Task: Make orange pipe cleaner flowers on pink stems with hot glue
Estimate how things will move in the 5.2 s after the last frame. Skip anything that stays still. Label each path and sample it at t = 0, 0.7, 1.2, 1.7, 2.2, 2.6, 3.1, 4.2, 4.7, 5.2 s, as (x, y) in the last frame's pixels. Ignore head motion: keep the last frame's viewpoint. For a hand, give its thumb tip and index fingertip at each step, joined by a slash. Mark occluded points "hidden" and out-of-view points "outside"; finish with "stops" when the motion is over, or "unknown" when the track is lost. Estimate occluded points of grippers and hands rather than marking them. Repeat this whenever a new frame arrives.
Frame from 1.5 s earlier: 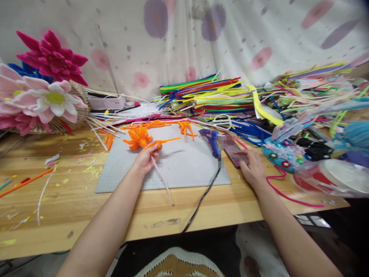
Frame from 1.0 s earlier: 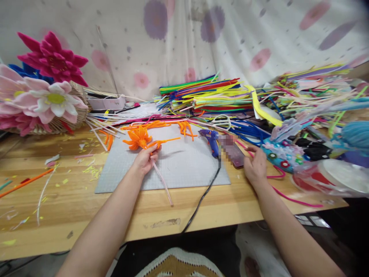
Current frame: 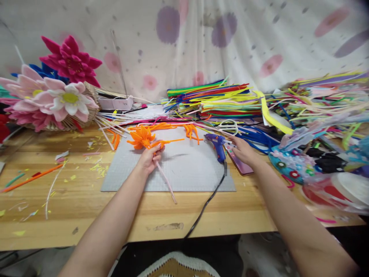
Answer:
right hand: (234, 148)/(226, 138) (242, 154)/(237, 144) (229, 147)/(224, 136) (248, 152)/(241, 143) (244, 154)/(237, 144) (249, 155)/(243, 145) (257, 165)/(250, 155) (258, 171)/(253, 162) (255, 169)/(251, 161) (253, 168)/(250, 161)

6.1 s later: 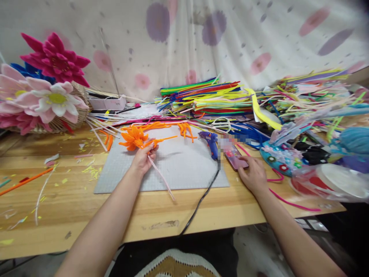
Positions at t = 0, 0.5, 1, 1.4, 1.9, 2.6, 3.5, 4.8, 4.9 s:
blue hot glue gun: (211, 142) (211, 142) (211, 142) (211, 142) (211, 142) (211, 142) (198, 137) (186, 144) (186, 144)
right hand: (240, 165)/(238, 158) (242, 166)/(239, 159) (242, 165)/(247, 157) (243, 165)/(246, 157) (238, 163)/(238, 153) (212, 150)/(218, 142) (192, 142)/(190, 145) (180, 148)/(184, 156) (180, 148)/(184, 156)

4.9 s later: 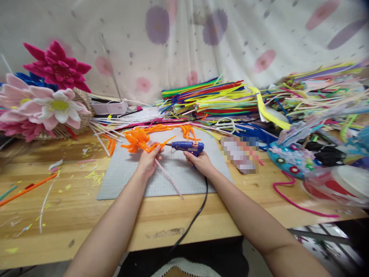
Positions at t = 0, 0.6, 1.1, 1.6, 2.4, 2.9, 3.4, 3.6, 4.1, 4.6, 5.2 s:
blue hot glue gun: (189, 147) (188, 147) (190, 145) (190, 145) (190, 145) (188, 146) (190, 145) (188, 146) (202, 143) (224, 136) (199, 146)
right hand: (183, 152)/(187, 159) (183, 151)/(188, 158) (184, 150)/(189, 157) (184, 150)/(189, 156) (184, 150)/(189, 156) (183, 151)/(186, 156) (184, 149)/(186, 154) (182, 151)/(185, 155) (195, 146)/(195, 154) (216, 137)/(211, 141) (193, 149)/(195, 156)

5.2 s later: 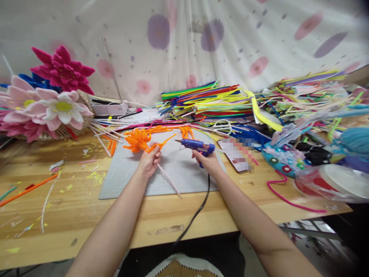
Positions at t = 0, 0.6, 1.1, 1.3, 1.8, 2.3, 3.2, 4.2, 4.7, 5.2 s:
orange pipe cleaner petal piece: (162, 144) (163, 144) (164, 145) (164, 145) (164, 145) (164, 144) (162, 142) (164, 146) (163, 143) (195, 130)
blue hot glue gun: (198, 147) (190, 147) (192, 146) (190, 147) (192, 146) (190, 147) (218, 139) (216, 146) stops
left hand: (161, 146)/(156, 145) (163, 146)/(158, 145) (163, 146)/(159, 145) (163, 147)/(158, 145) (163, 147)/(158, 145) (163, 147)/(158, 145) (158, 144)/(156, 145) (161, 148)/(159, 144) (160, 146)/(161, 147) (149, 142)/(155, 141)
right hand: (193, 149)/(194, 157) (183, 151)/(188, 159) (185, 150)/(189, 157) (184, 151)/(188, 157) (185, 150)/(188, 156) (184, 151)/(187, 157) (211, 141)/(209, 148) (175, 155)/(175, 148) (161, 149)/(159, 147) (193, 135)/(196, 132)

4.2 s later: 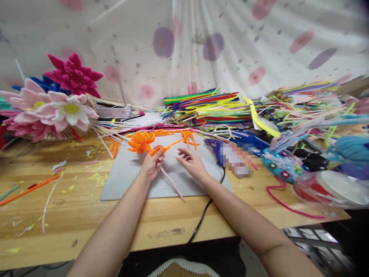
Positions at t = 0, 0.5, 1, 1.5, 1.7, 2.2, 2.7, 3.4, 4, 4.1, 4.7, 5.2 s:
orange pipe cleaner flower on pink stem: (144, 144) (145, 143) (149, 141) (154, 142) (159, 141) (159, 143) (158, 144) (161, 146) stops
orange pipe cleaner petal piece: (167, 148) (165, 146) (197, 134) (193, 142) (191, 142) (198, 138) (208, 131) (189, 152) stops
left hand: (164, 150)/(161, 147) (163, 149)/(163, 149) (152, 144)/(157, 144) (161, 149)/(158, 149) (162, 150)/(156, 148) (161, 150)/(158, 149) (166, 159)/(163, 147) (164, 153)/(164, 150) (169, 159)/(164, 149) (167, 159)/(165, 150) (163, 152)/(165, 149) (163, 151)/(163, 151)
right hand: (177, 157)/(177, 151) (164, 151)/(161, 150) (194, 139)/(197, 136) (193, 143)/(200, 142) (192, 144)/(197, 143) (199, 141)/(202, 139) (217, 135)/(213, 135) (196, 144)/(195, 142) stops

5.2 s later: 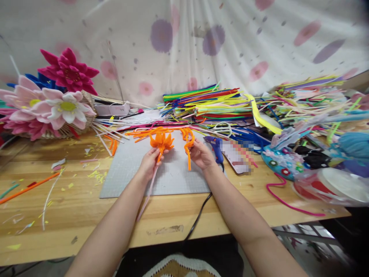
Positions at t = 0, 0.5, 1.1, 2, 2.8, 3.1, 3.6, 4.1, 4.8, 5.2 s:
orange pipe cleaner flower on pink stem: (161, 144) (163, 145) (163, 145) (163, 146) (162, 144) (163, 145) (164, 146) (160, 143) (150, 139) (151, 139)
orange pipe cleaner petal piece: (188, 148) (181, 149) (172, 146) (171, 145) (169, 147) (169, 145) (171, 147) (169, 145) hidden hidden
left hand: (162, 149)/(162, 149) (166, 150)/(160, 149) (165, 152)/(162, 148) (164, 153)/(162, 148) (160, 147)/(165, 150) (161, 148)/(166, 153) (164, 150)/(170, 151) (158, 147)/(161, 149) (149, 146)/(154, 142) (148, 143)/(154, 144)
right hand: (192, 143)/(191, 138) (187, 145)/(189, 141) (176, 148)/(180, 144) (171, 147)/(174, 145) (176, 144)/(179, 136) (171, 148)/(173, 139) (173, 148)/(175, 140) (188, 143)/(191, 138) (184, 146)/(185, 143) (184, 147)/(184, 144)

